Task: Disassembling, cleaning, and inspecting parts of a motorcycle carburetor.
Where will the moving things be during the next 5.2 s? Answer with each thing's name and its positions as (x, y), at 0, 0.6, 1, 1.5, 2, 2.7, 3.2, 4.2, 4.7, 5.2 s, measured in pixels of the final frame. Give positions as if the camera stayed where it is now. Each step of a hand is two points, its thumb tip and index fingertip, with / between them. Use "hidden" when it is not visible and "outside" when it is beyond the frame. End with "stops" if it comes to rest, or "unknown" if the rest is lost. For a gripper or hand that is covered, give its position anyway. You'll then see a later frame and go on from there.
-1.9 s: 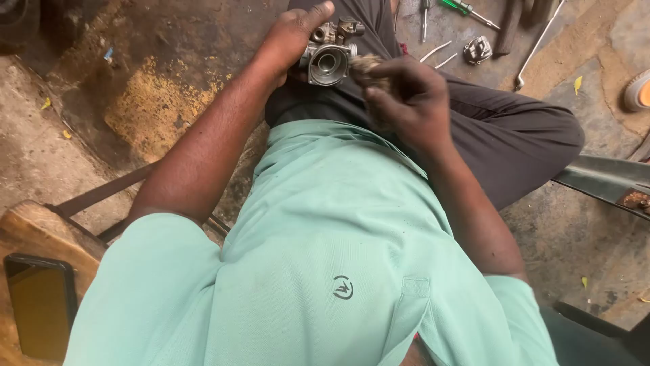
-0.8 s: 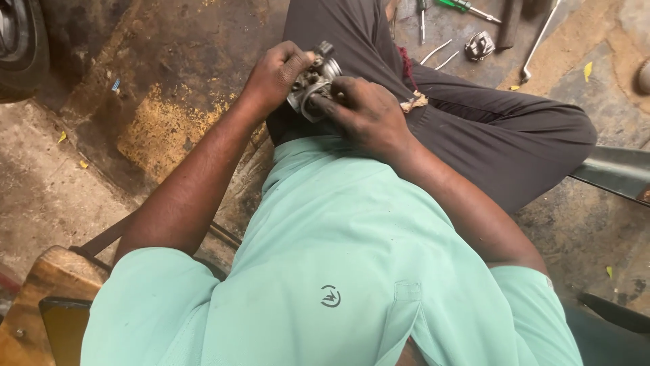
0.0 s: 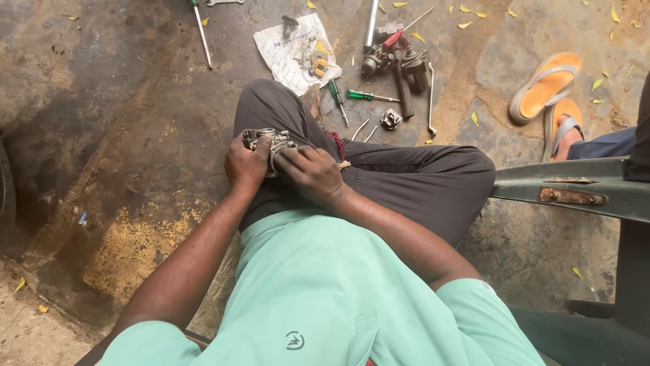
silver metal carburetor body: (270, 148) (266, 142) (258, 152) (261, 159) (260, 153) (266, 143) (286, 147) (301, 140) (286, 180) (318, 179)
dirty frayed cleaning rag: (343, 165) (343, 157) (337, 164) (339, 165) (336, 162) (295, 167) (409, 154) (408, 142) (412, 142) (417, 143)
left hand: (271, 136)/(260, 138) (266, 135)/(257, 132) (260, 151)/(246, 144) (261, 165)/(239, 154) (253, 142)/(247, 143) (253, 132)/(244, 135) (277, 128)/(272, 127) (293, 147)/(284, 123) (295, 192)/(275, 164) (339, 198)/(328, 165)
right hand: (288, 171)/(275, 158) (283, 167)/(275, 157) (284, 173)/(274, 162) (277, 170)/(278, 156) (277, 169)/(265, 155) (289, 165)/(292, 161) (423, 125)/(415, 130) (428, 121)/(416, 120) unknown

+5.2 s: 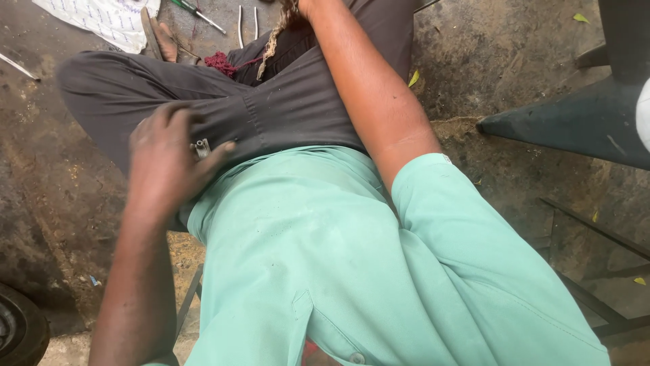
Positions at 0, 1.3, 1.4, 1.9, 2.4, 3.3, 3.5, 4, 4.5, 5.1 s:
silver metal carburetor body: (200, 150) (183, 183) stops
dirty frayed cleaning rag: (282, 20) outside outside (159, 28) (215, 19) (160, 79) (253, 86) (75, 48) (229, 41) (247, 35)
left hand: (238, 155)/(200, 126) (379, 89)/(369, 82) (362, 60)/(348, 53) outside outside (92, 1)/outside (239, 55)/(255, 36) outside (132, 26)/outside (166, 55)/(231, 29)

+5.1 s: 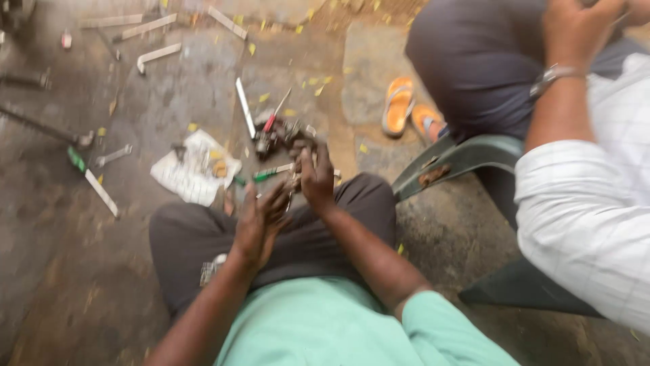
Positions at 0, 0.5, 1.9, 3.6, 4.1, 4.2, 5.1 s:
silver metal carburetor body: (213, 270) (213, 270) (213, 270) (200, 252) (214, 233) (210, 234) (203, 240)
dirty frayed cleaning rag: (292, 183) (255, 203) (253, 188) hidden (269, 202) (266, 206) (246, 215)
left hand: (248, 188)/(283, 181) (233, 180)/(269, 176) (237, 181)/(266, 167) (181, 251)/(208, 228) (196, 227)/(205, 222) (194, 229)/(198, 228) (184, 240)/(195, 228)
right hand: (300, 154)/(297, 140) (261, 190)/(253, 174) (247, 189)/(241, 168) unknown

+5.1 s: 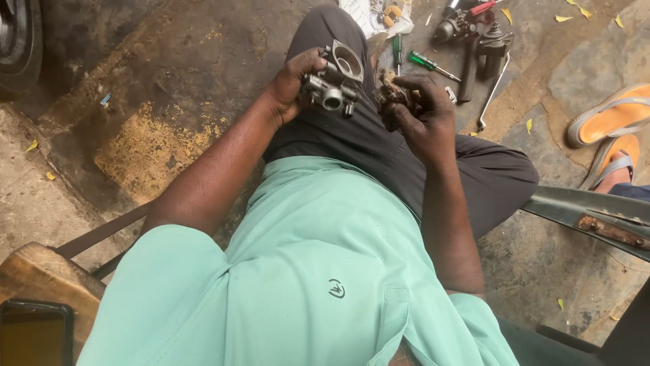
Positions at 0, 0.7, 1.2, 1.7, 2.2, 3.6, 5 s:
silver metal carburetor body: (334, 78) (325, 95) (335, 100) (340, 104) (338, 93) (335, 76) (325, 68)
dirty frayed cleaning rag: (396, 98) (346, 84) (350, 86) (353, 88) hidden hidden (390, 91)
left hand: (322, 61)/(334, 59) (326, 89)/(341, 69) (354, 85)/(339, 78) (347, 75)/(339, 76) (348, 82)/(338, 72) (339, 56)/(328, 35) (319, 42)/(316, 43)
right hand: (393, 106)/(398, 80) (343, 119)/(342, 91) (347, 105)/(351, 89) (349, 112)/(347, 93) (345, 105)/(347, 93) (342, 82)/(348, 71) (386, 90)/(382, 86)

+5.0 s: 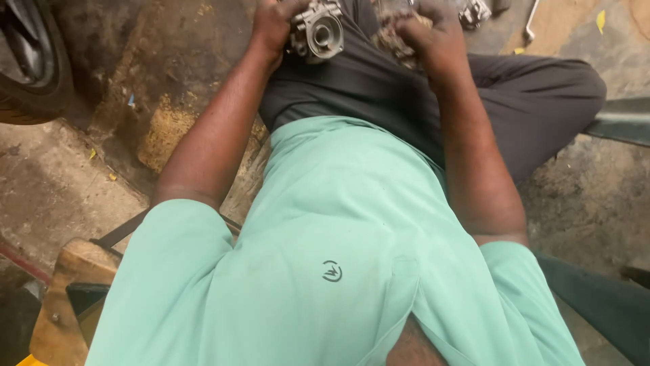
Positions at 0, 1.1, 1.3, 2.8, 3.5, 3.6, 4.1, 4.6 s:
silver metal carburetor body: (318, 30) (318, 31) (299, 26) hidden (307, 19) (330, 24) (392, 67) (408, 85)
dirty frayed cleaning rag: (398, 37) (383, 47) (405, 43) (423, 52) (409, 46) (410, 52) hidden hidden
left hand: (305, 1)/(303, 2) outside outside unknown
right hand: (393, 38)/(388, 33) (378, 30)/(380, 27) (409, 25)/(411, 23) (434, 34)/(437, 33) (416, 33)/(419, 36) (421, 32)/(416, 33) (416, 33)/(416, 25) (439, 22)/(435, 15)

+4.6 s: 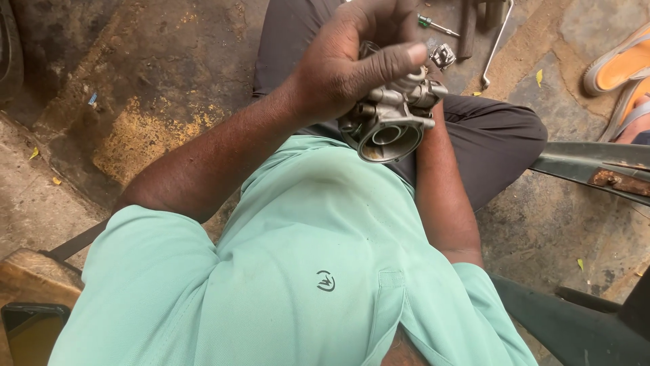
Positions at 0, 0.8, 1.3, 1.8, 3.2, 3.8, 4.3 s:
silver metal carburetor body: (392, 112) (407, 117) (377, 68) (337, 34) (310, 16) (304, 20) (308, 22)
dirty frayed cleaning rag: hidden (425, 59) (416, 77) (412, 73) (404, 68) (377, 84) (392, 92)
left hand: (417, 60)/(404, 57) (404, 55)/(417, 62) outside/(361, 10) outside/(330, 5) outside outside outside
right hand: (415, 62)/(411, 56) (410, 61)/(415, 51) (422, 51)/(418, 49) (420, 51)/(420, 51) (394, 79)/(395, 57) (383, 83)/(383, 74) (406, 74)/(425, 71)

